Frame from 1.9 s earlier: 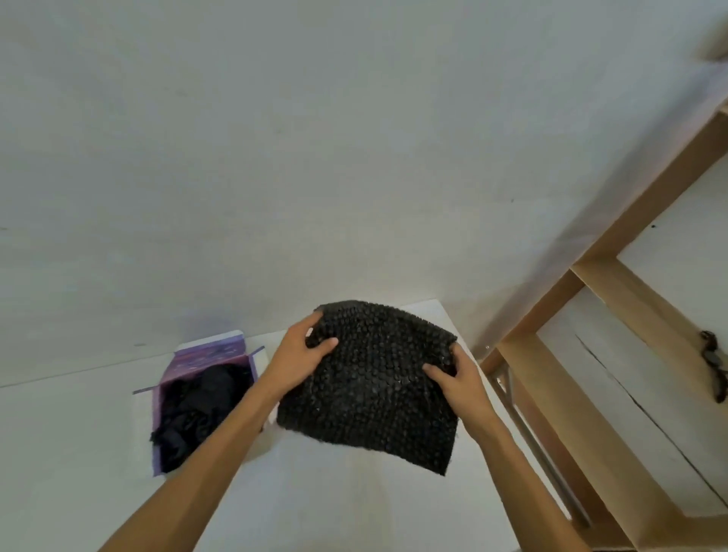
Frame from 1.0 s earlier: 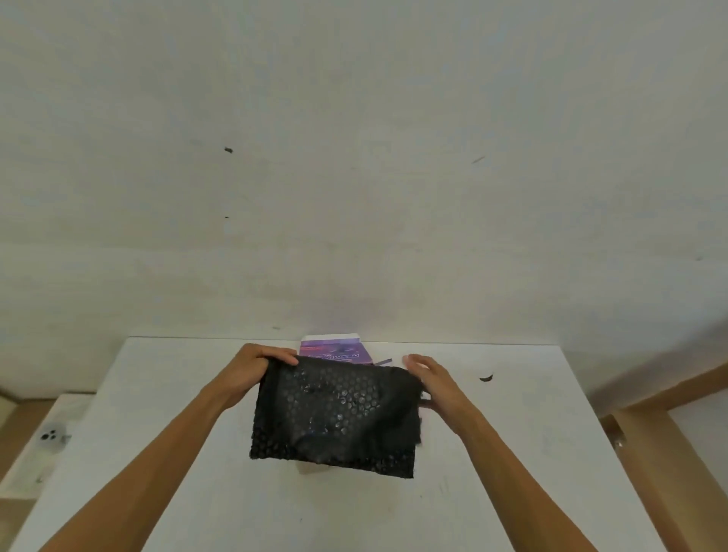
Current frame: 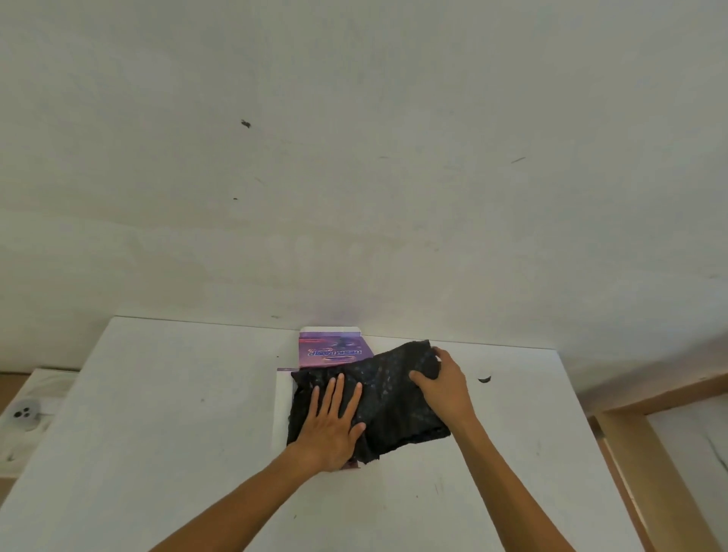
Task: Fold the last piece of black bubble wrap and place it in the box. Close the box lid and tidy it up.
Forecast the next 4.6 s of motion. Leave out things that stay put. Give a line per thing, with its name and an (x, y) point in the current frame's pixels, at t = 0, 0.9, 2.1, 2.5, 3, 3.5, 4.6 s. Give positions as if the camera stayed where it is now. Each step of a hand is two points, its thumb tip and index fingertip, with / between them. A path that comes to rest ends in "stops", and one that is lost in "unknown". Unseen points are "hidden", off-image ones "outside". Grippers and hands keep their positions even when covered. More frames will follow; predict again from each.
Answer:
black bubble wrap sheet: (366, 403) (342, 405) (349, 405) (349, 405) (342, 404) (338, 407) (349, 406)
cardboard box with purple interior: (336, 404) (336, 404) (347, 408) (348, 408) (341, 408) (338, 408) (355, 407)
left hand: (363, 420)/(355, 379) (340, 423)/(333, 382) (370, 434)/(355, 381) (357, 444)/(356, 382) (362, 436)/(355, 381) (322, 410)/(284, 376) (329, 449)/(336, 388)
right hand: (409, 369)/(429, 348) (340, 415)/(342, 379) (376, 430)/(397, 398) (376, 428)/(398, 407) (359, 436)/(384, 392) (360, 422)/(360, 386) (352, 435)/(342, 399)

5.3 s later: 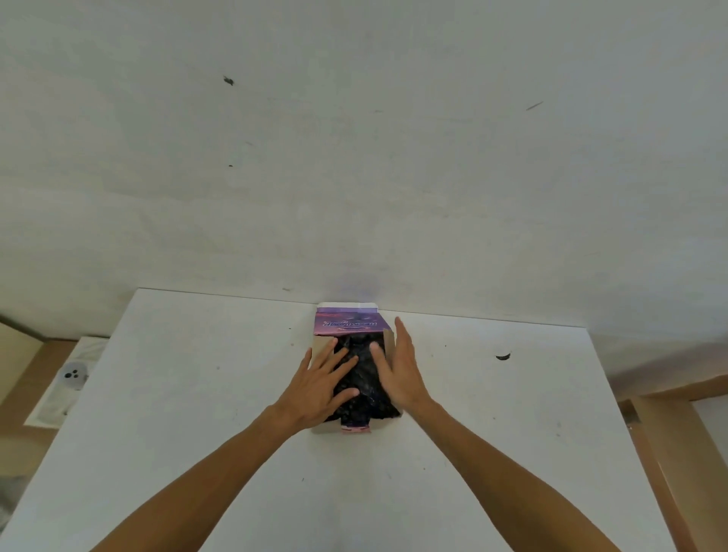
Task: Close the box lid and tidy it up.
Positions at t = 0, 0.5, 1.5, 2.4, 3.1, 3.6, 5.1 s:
black bubble wrap sheet: (357, 378) (340, 449) (340, 449) (340, 449) (340, 449) (340, 449) hidden
cardboard box with purple interior: (355, 376) (352, 375) (344, 415) (341, 421) (340, 420) (339, 417) (339, 413)
left hand: (357, 388)/(353, 354) (363, 385)/(325, 330) (270, 360)/(313, 366) (328, 459)/(325, 398) (327, 465)/(323, 397) (317, 451)/(319, 401) (308, 451)/(321, 413)
right hand: (373, 342)/(395, 320) (374, 320)/(398, 317) (376, 384)/(384, 366) (366, 457)/(374, 417) (358, 459)/(376, 418) (359, 456)/(377, 416) (348, 467)/(344, 453)

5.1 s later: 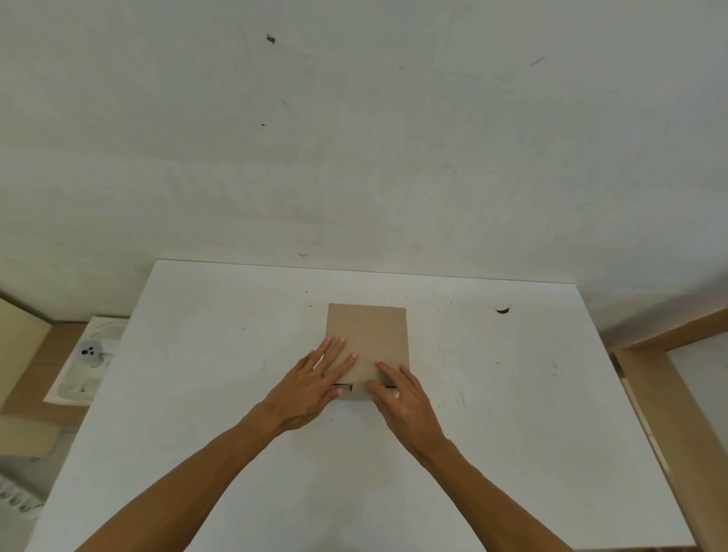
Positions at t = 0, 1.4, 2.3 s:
cardboard box with purple interior: (367, 352) (369, 346) (373, 335)
left hand: (342, 384)/(352, 350) (356, 375)/(353, 354) (339, 341)/(335, 329)
right hand: (377, 399)/(374, 385) (376, 378)/(380, 359) (396, 339)/(413, 324)

